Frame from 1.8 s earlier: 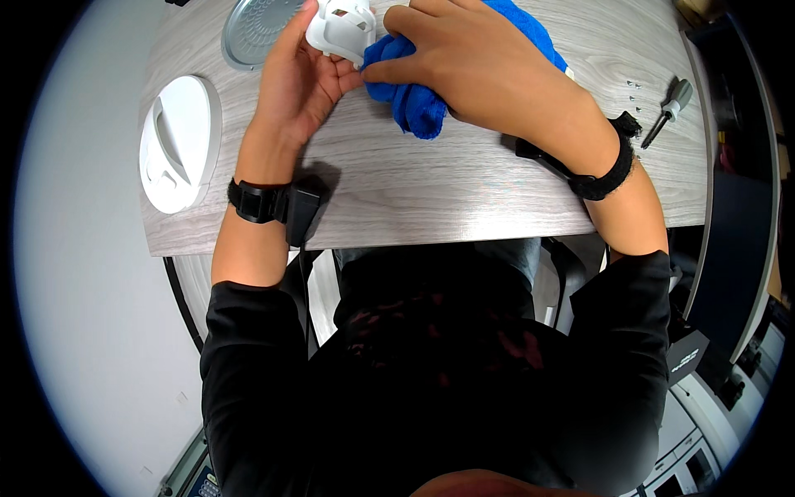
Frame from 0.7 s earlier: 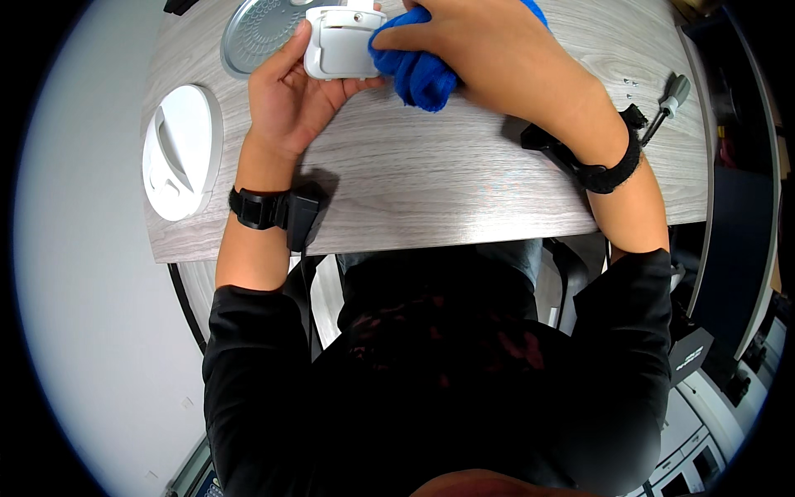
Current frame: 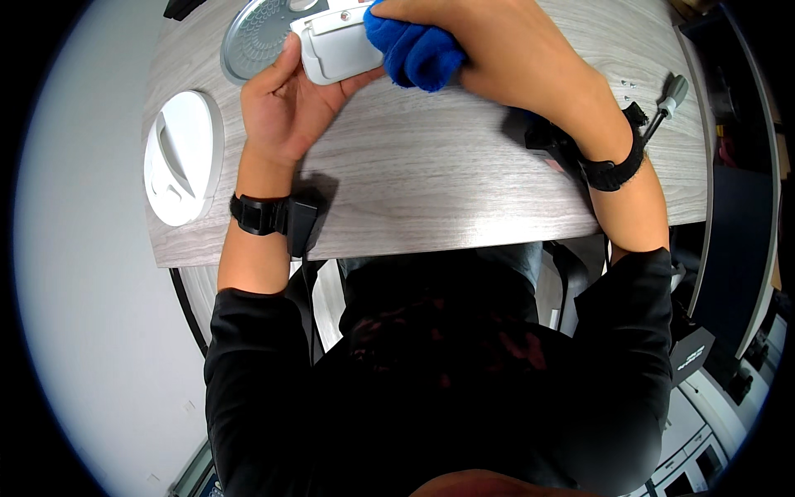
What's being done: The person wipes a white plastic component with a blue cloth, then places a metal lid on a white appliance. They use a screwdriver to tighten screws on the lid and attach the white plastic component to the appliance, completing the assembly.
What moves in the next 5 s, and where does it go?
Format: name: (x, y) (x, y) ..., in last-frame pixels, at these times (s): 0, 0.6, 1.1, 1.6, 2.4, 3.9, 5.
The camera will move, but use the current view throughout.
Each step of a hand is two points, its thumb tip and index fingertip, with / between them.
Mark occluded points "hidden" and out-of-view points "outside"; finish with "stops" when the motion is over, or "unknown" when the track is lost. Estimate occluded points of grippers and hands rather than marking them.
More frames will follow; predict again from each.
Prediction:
white plastic latch component: (338, 45) (337, 46) (337, 43) (335, 45) (331, 39) (336, 40) (600, 33)
blue cloth: (416, 50) (411, 46) (403, 49) (400, 55) (412, 39) (409, 39) (681, 109)
left hand: (272, 38)/(331, 10) (274, 45)/(328, 12) (279, 42)/(332, 14) (278, 42)/(332, 15) (269, 41)/(331, 5) (286, 35)/(336, 7) (599, 61)/(586, 8)
right hand: (449, 40)/(395, 6) (441, 44)/(385, 9) (440, 49)/(380, 12) (436, 51)/(378, 16) (439, 48)/(390, 15) (424, 34)/(379, 10) (721, 100)/(728, 61)

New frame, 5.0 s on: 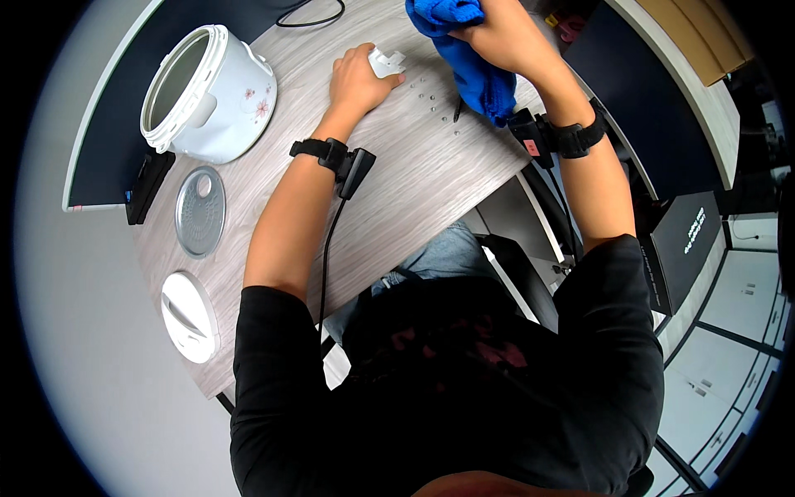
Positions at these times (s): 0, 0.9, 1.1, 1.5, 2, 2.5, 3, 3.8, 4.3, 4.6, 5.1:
blue cloth: (470, 56) (346, 43) (331, 47) stops
round metal lid: (200, 211) (200, 211) (200, 211) (200, 211) (200, 211) (200, 211) (199, 214) (217, 257) (153, 184) (136, 129) (156, 113)
white rice cooker: (211, 97) (211, 97) (211, 97) (212, 102) (230, 118) stops
left hand: (403, 81)/(369, 49) (308, 109)/(291, 85) (229, 130)/(210, 117) (206, 136)/(181, 136) (233, 163)/(193, 143) (224, 219)/(204, 210) (230, 224)/(224, 225) (181, 262)/(171, 251) (128, 238)/(135, 233) (132, 169)/(141, 162) (144, 160)/(161, 151)
right hand: (464, 18)/outside (346, 56)/(308, 37) (295, 73)/(265, 23) (250, 109)/(249, 33) (273, 131)/(278, 49) (299, 187)/(293, 174) (235, 210)/(247, 184) (205, 212)/(205, 207) (193, 174)/(175, 104) (187, 129)/(150, 83) (212, 111)/(193, 94)

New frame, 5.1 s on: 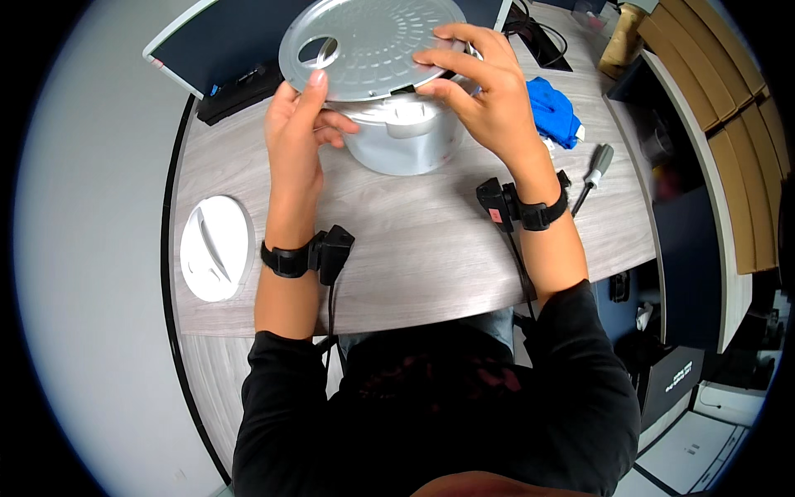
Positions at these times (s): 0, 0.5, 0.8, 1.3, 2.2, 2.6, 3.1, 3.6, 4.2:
round metal lid: (373, 42) (395, 49) (399, 53) (398, 55) (410, 58) stops
gray-handled screwdriver: (593, 178) (593, 178) (593, 178) (593, 178) (593, 178) (588, 175) (587, 171) (596, 178) (505, 126)
small silver screw: hidden hidden hidden hidden hidden (568, 232) (568, 232) (549, 213) (456, 184)
left hand: (324, 73)/(333, 77) (373, 94)/(342, 53) (376, 98)/(351, 69) (375, 97)/(355, 69) (323, 75)/(306, 45) (503, 186)/(505, 177) (551, 232)/(553, 216) (533, 205)/(536, 203) (441, 182)/(447, 163)
right hand: (424, 89)/(421, 59) (432, 101)/(433, 67) (433, 104)/(436, 68) (440, 87)/(446, 55) (522, 90)/(532, 62) (586, 154)/(612, 156) (591, 162)/(606, 159) (605, 155)/(605, 148) (525, 79)/(551, 57)

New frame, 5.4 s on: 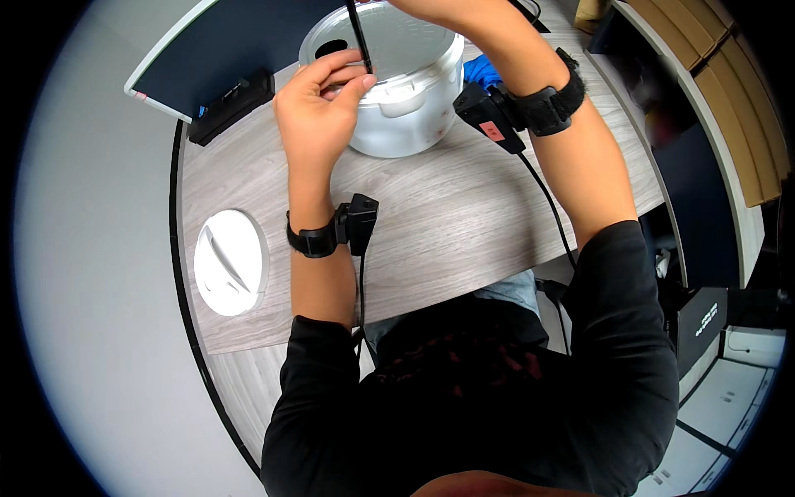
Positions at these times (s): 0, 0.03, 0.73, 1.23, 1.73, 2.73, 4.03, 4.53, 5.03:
round metal lid: (388, 37) (388, 37) (388, 37) (388, 37) (388, 37) (388, 37) (388, 37) (388, 37) (370, 45)
gray-handled screwdriver: (354, 17) (357, 18) (346, 26) (340, 24) (356, 27) (350, 42) (345, 33) (378, 41) (417, 62)
left hand: (367, 77)/(359, 55) (366, 77)/(359, 55) (365, 73)/(358, 57) (364, 64)/(367, 60) (366, 65)/(367, 61) (364, 59)/(368, 64) (361, 63)/(367, 61) (350, 98)/(328, 51) (355, 122)/(327, 72)
right hand: outside outside outside outside (303, 1)/outside (308, 11)/outside outside (355, 7)/(358, 15) (399, 58)/(394, 57)

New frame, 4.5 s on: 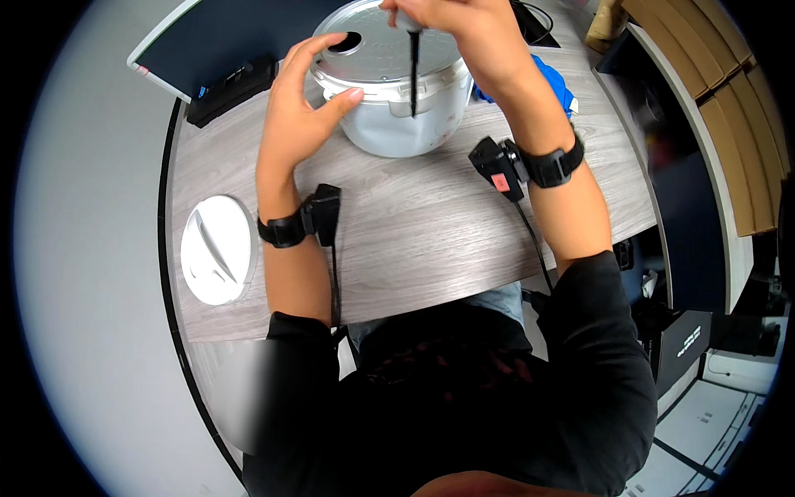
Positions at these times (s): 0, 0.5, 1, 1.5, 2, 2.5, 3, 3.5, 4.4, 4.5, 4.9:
round metal lid: (390, 40) (387, 41) (406, 45) (417, 47) stops
white rice cooker: (396, 92) (394, 93) (413, 97) (422, 99) (431, 98) stops
gray-handled screwdriver: (412, 35) (445, 62) (475, 64) (485, 60) (567, 107) (606, 151) (607, 154) (551, 134) (474, 59) (461, 32) (439, 20)
small silver screw: hidden hidden hidden hidden hidden hidden hidden (488, 179) (449, 137) (441, 108) (424, 84)
left hand: (362, 91)/(346, 40) (363, 116)/(341, 62) (437, 120)/(410, 63) (421, 118)/(400, 80) (469, 134)/(463, 106) (544, 187)/(546, 173) (545, 181)/(545, 176) (480, 181)/(482, 175) (443, 138)/(452, 111) (438, 114)/(443, 83) (423, 86)/(427, 54)
right hand: outside/(384, 8) (419, 56)/(412, 55) (454, 52)/(445, 55) (460, 46)/(456, 55) (558, 88)/(553, 85) (601, 139)/(604, 135) (601, 142)/(603, 140) (556, 112)/(558, 99) (462, 25)/(449, 7) outside outside

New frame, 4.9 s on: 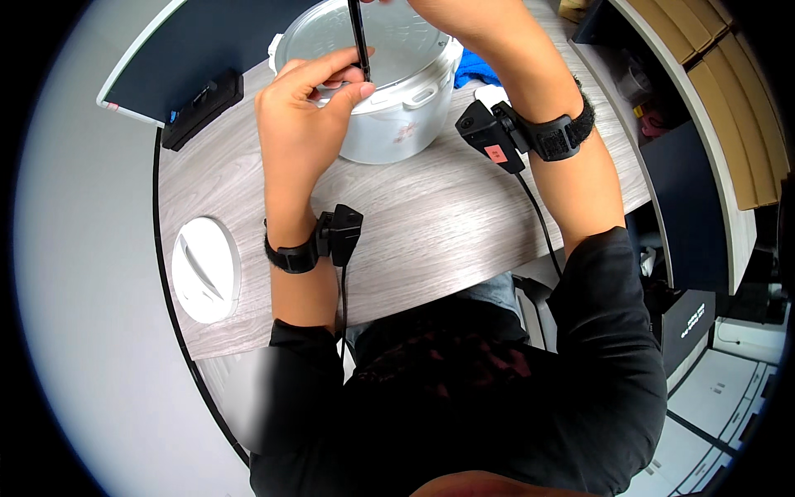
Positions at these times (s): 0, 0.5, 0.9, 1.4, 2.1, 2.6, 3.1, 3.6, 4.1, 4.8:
round metal lid: (366, 43) (366, 43) (366, 43) (366, 43) (366, 43) (366, 43) (366, 43) (366, 43) (366, 43) (349, 44)
gray-handled screwdriver: (356, 17) (355, 21) (349, 24) (350, 19) (350, 26) (356, 27) (358, 32) (358, 33) (354, 34) (398, 62)
left hand: (369, 86)/(367, 52) (355, 84)/(364, 53) (370, 71)/(359, 56) (371, 68)/(374, 52) (368, 64)/(372, 53) (367, 61)/(379, 52) (372, 62)/(376, 48) (364, 59)/(382, 51) (361, 61)/(385, 51) (314, 107)/(307, 68)
right hand: outside outside outside outside outside outside outside outside (315, 1)/outside (375, 55)/(367, 48)

